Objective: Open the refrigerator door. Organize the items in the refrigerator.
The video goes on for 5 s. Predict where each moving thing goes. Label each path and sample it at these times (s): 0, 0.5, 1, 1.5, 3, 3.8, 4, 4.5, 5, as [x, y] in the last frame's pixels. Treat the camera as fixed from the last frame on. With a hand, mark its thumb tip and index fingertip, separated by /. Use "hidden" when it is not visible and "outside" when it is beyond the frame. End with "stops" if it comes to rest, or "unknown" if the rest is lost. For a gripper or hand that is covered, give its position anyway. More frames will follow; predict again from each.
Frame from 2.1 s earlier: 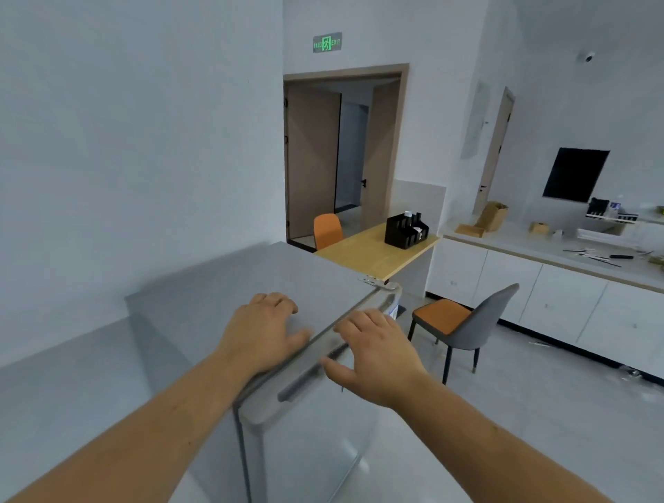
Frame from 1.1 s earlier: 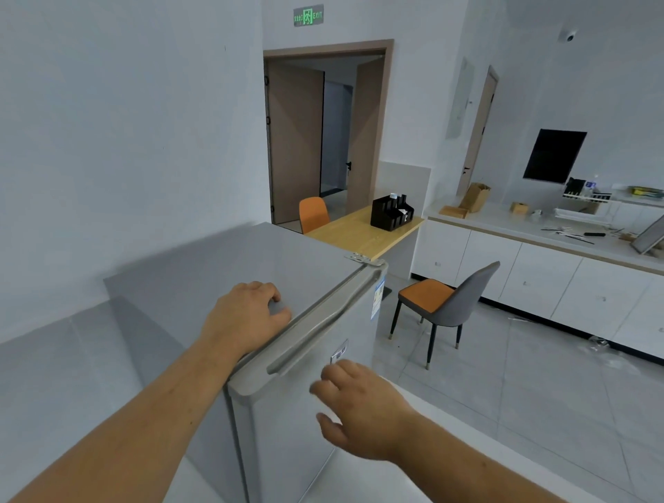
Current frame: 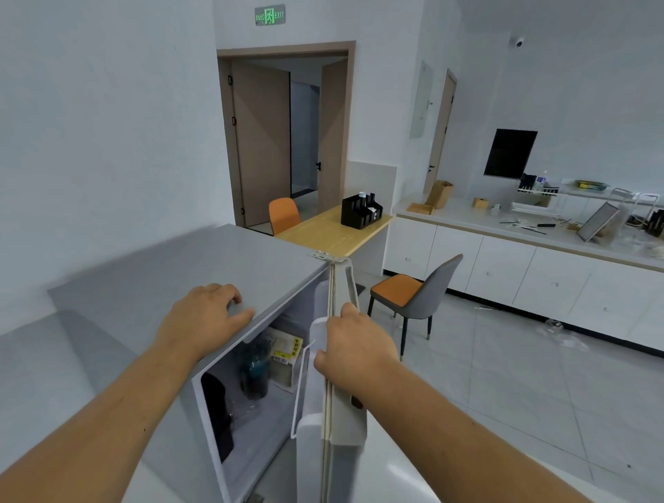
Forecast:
gray mini refrigerator door: [334, 415] [378, 410] [409, 394] [417, 376] [370, 334] stops
left hand: [250, 307]/[238, 303] [256, 324]/[259, 298] [257, 321]/[263, 298] [258, 321]/[262, 297] [286, 382]/[270, 371] [295, 375]/[285, 367] [294, 377]/[287, 365] [253, 364]/[237, 356] [261, 366]/[258, 355]
right hand: [320, 344]/[330, 329] [386, 344]/[378, 330] [425, 339]/[414, 327] [451, 333]/[435, 302] [285, 376]/[294, 353] [296, 349]/[297, 351] [298, 347]/[298, 351] [275, 343]/[269, 335] [282, 355]/[276, 346]

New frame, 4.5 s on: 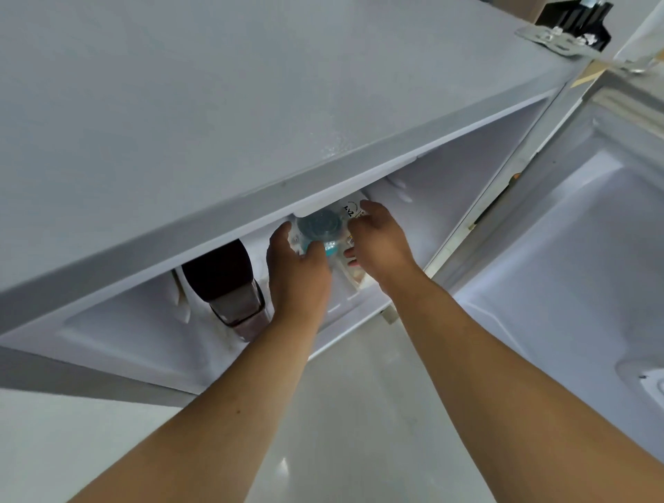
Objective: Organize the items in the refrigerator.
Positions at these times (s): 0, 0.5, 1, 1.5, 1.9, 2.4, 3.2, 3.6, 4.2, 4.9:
clear plastic dome lid: [321, 227] [335, 238] [343, 312] [335, 285] stops
transparent plastic cup: [293, 291] [293, 291] [293, 291] [293, 291] [289, 291] [297, 300] [294, 303] [295, 305] [312, 292] [324, 296]
left hand: [311, 245]/[292, 221] [321, 260]/[323, 236] [335, 323]/[325, 306] [314, 325]/[315, 316] [299, 334]/[294, 302] [299, 326]/[296, 306] [284, 317]/[293, 322] [286, 318]/[289, 322] [304, 295]/[298, 287] [252, 287]/[283, 299]
right hand: [357, 224]/[352, 206] [362, 248]/[357, 227] [365, 311]/[368, 293] [355, 307]/[361, 288] [305, 312]/[296, 270] [306, 318]/[307, 278] [291, 327]/[286, 285] [306, 328]/[295, 284] [304, 305]/[317, 264] [294, 255]/[299, 268]

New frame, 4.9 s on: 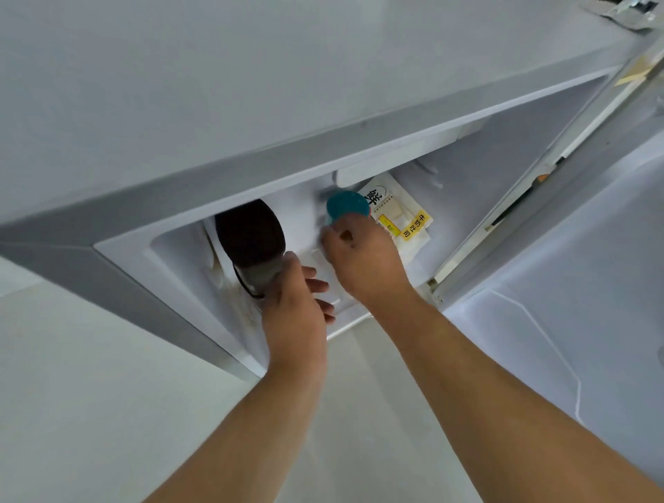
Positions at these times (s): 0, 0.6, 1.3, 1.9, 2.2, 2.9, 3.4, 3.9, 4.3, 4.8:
transparent plastic cup: [352, 274] [361, 278] [361, 278] [361, 278] [361, 278] [361, 278] [361, 278] [365, 277] [369, 279] [368, 282]
dark brown lidded container: [252, 244] [306, 217] [309, 252] [317, 249] stops
dark brown lidded container: [274, 300] [274, 300] [274, 300] [249, 275] [259, 272] [272, 265] stops
left hand: [286, 257]/[313, 273] [307, 227]/[333, 241] [310, 287]/[326, 283] [291, 323]/[270, 303] unknown
right hand: [327, 230]/[330, 243] [326, 200]/[342, 222] [328, 277]/[320, 259] [290, 293]/[265, 260] [267, 306]/[244, 273] [297, 287]/[279, 264] [390, 254]/[390, 278] [382, 249]/[381, 271] [383, 261]/[380, 280] [379, 263]/[384, 271]

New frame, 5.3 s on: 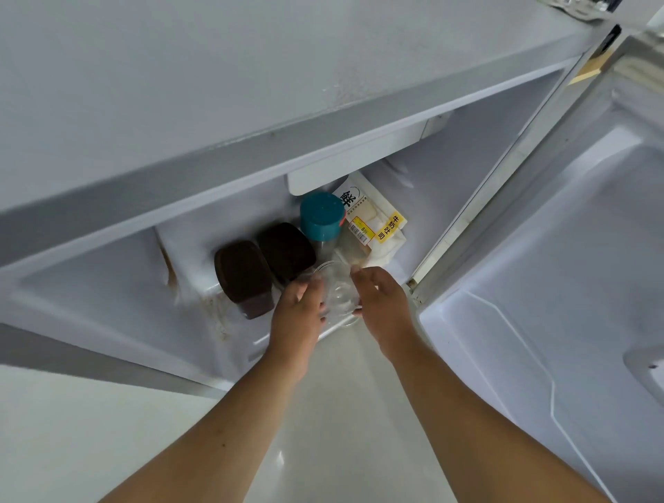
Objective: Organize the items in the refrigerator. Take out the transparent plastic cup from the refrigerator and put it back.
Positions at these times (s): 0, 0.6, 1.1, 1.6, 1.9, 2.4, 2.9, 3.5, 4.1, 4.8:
clear plastic dome lid: [342, 269] [342, 269] [342, 269] [342, 269] [342, 269] [342, 269] [342, 269] [334, 284] [340, 294] [253, 478]
transparent plastic cup: [335, 289] [327, 355] [268, 478] [135, 445] [141, 430] [149, 435] stops
left hand: [322, 273]/[320, 278] [309, 330]/[305, 325] [239, 498]/[231, 480] [97, 471]/[89, 450] [104, 457]/[97, 430] [184, 483]/[185, 478] [307, 317]/[307, 321] [320, 287]/[321, 288] [323, 300]/[325, 304] [213, 502]/[208, 495]
right hand: [356, 267]/[349, 276] [351, 340]/[349, 323] [293, 497]/[282, 479] [139, 493]/[144, 441] [133, 475]/[147, 424] [279, 457]/[277, 433] [366, 314]/[367, 316] [361, 285]/[356, 286] [356, 304]/[359, 297] outside/[284, 483]

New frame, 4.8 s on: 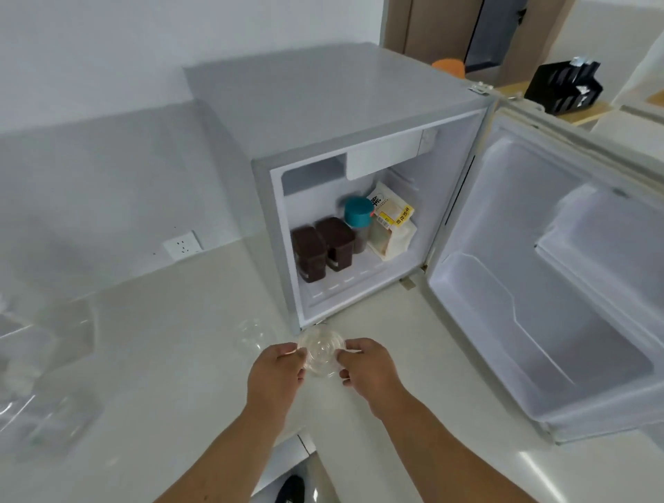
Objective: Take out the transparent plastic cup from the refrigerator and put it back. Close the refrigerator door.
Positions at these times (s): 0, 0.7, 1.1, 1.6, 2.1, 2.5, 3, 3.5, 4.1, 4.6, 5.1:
gray mini refrigerator door: [550, 264] [550, 264] [550, 264] [550, 264] [550, 264] [550, 264] [550, 264] [550, 264] [511, 299] [386, 254] [352, 239]
clear plastic dome lid: [322, 349] [243, 326] [242, 327] [241, 328] [226, 320] hidden hidden hidden hidden hidden hidden
left hand: [302, 349]/[298, 347] [228, 321]/[225, 325] [231, 327]/[227, 334] [232, 328]/[222, 330] [319, 294]/[315, 277] [444, 206]/[422, 159] [486, 99]/[459, 36] [399, 121]/[384, 82] [354, 118]/[364, 119] [348, 116]/[363, 115] [355, 125]/[363, 114]
right hand: [338, 354]/[342, 347] [258, 320]/[265, 324] [258, 324]/[268, 330] [260, 326]/[274, 332] [327, 284]/[345, 272] [453, 195]/[486, 160] [605, 91]/outside outside outside/[661, 248] [368, 184]/[375, 198] [329, 160]/[327, 163]

